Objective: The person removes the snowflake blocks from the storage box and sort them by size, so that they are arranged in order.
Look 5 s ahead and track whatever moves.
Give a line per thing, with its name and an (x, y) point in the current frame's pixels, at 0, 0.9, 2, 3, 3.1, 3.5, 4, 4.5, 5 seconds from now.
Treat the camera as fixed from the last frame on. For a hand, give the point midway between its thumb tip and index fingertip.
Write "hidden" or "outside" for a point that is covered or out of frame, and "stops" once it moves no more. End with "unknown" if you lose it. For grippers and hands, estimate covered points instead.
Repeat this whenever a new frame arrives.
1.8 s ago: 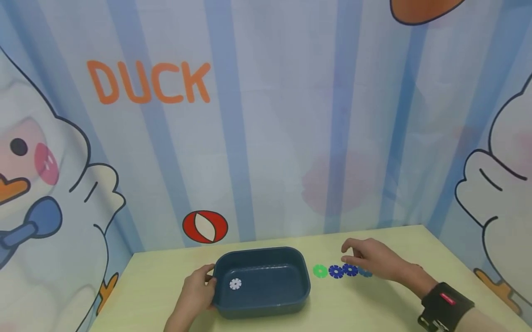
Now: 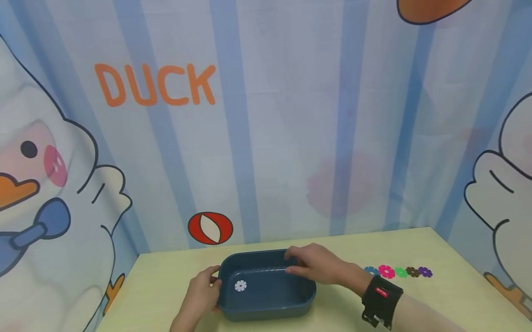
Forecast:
white snowflake block: (240, 286) (240, 286) (240, 286) (240, 287) (243, 286) (253, 280) (274, 269) (292, 261) (309, 257)
right hand: (283, 258) (265, 263) (241, 274) (241, 277) (243, 277) (251, 271) (270, 260) (286, 253) (302, 250)

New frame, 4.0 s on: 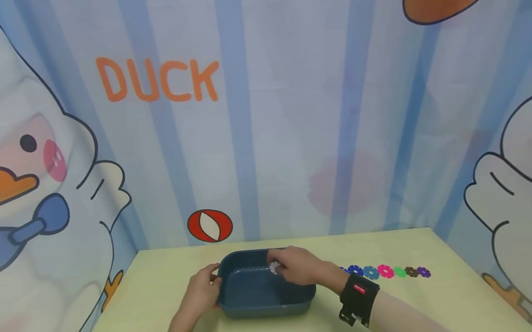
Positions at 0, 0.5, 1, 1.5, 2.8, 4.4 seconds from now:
white snowflake block: (274, 267) (292, 260) (310, 256) (327, 255) (365, 255) (417, 253)
right hand: (271, 259) (286, 252) (303, 249) (318, 249) (351, 251) (397, 249)

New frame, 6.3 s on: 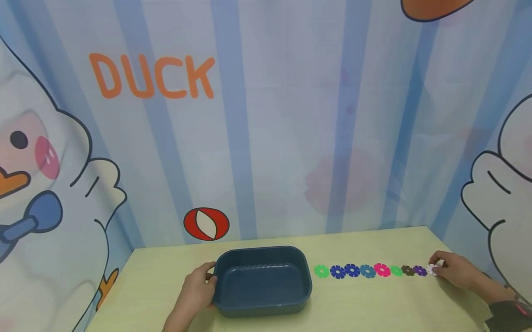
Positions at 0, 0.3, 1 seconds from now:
right hand: (417, 258) (416, 257) (388, 247)

